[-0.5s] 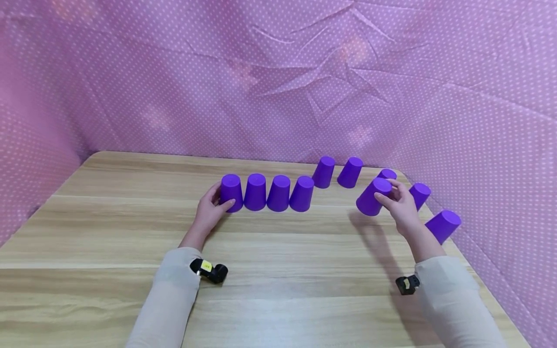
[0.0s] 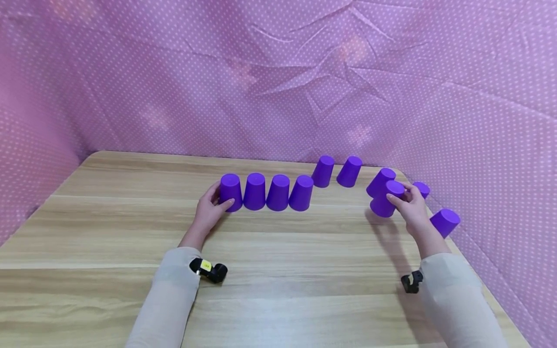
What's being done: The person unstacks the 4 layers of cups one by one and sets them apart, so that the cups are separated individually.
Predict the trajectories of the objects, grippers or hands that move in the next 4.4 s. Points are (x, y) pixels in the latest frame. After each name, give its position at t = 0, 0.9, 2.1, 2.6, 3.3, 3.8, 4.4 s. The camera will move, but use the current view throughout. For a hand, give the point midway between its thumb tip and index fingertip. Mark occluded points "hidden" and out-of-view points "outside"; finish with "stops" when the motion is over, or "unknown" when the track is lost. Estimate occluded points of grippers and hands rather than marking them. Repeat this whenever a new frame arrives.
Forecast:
purple plastic cup: (386, 199) (396, 207) stops
right hand: (387, 188) (397, 195) (401, 193) (404, 185) (393, 165) (360, 164) (326, 174)

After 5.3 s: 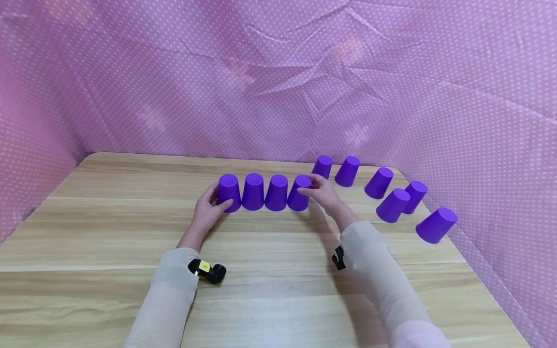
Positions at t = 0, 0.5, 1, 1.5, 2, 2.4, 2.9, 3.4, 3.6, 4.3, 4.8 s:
purple plastic cup: (299, 193) (303, 194) (313, 196) (330, 200) (358, 207) (378, 215) (396, 224) (407, 231) (411, 235) (416, 236) (417, 236)
right hand: (298, 183) (302, 183) (313, 185) (330, 190) (359, 197) (378, 204) (400, 214) (411, 221) (415, 224) (420, 226) (421, 224)

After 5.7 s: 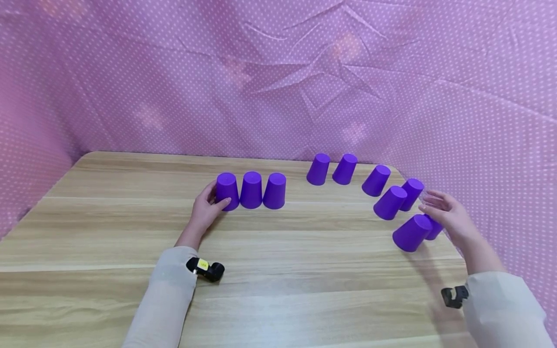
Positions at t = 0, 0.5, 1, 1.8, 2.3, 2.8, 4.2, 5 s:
purple plastic cup: (275, 190) (275, 190) (275, 190) (275, 190) (275, 190) (275, 190) (278, 191) (304, 197)
right hand: (419, 199) (405, 179) (375, 176) (329, 184) (306, 187) (286, 187) (277, 182) (304, 188)

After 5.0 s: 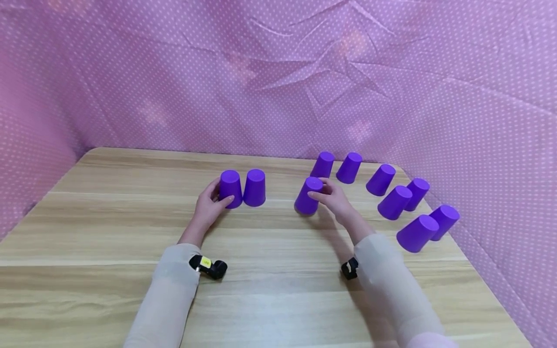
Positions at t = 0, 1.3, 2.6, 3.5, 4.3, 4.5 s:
purple plastic cup: (308, 196) (353, 188) (359, 188) stops
right hand: (308, 187) (352, 178) (361, 180) (370, 169) (349, 158) (340, 157)

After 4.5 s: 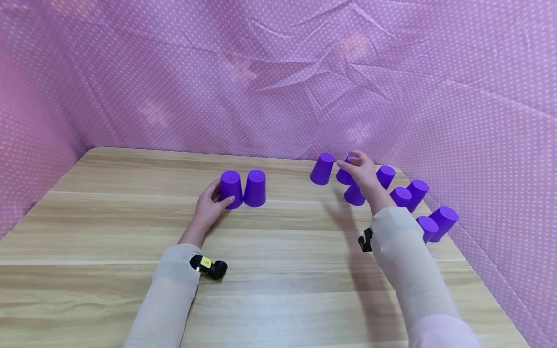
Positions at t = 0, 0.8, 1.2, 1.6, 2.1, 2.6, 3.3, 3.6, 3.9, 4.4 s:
purple plastic cup: (255, 189) (255, 189) (255, 189) (255, 189) (255, 189) (255, 187) (265, 187) (278, 184) (293, 185) (320, 192)
right hand: (340, 157) (300, 164) (282, 169) (269, 172) (256, 179) (251, 179) (263, 178) (277, 176) (291, 177) (320, 184)

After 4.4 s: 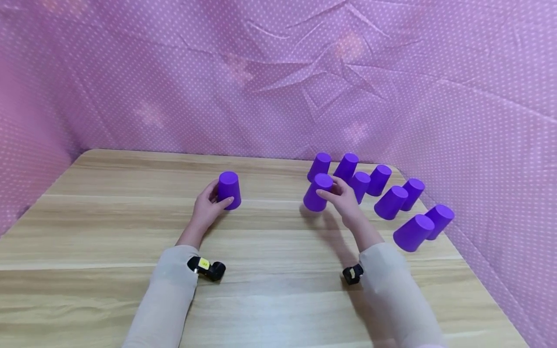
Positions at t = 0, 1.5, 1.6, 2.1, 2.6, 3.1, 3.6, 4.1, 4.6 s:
purple plastic cup: (318, 192) (364, 214) (365, 214) (368, 218) stops
right hand: (318, 184) (364, 206) (365, 206) (367, 210) stops

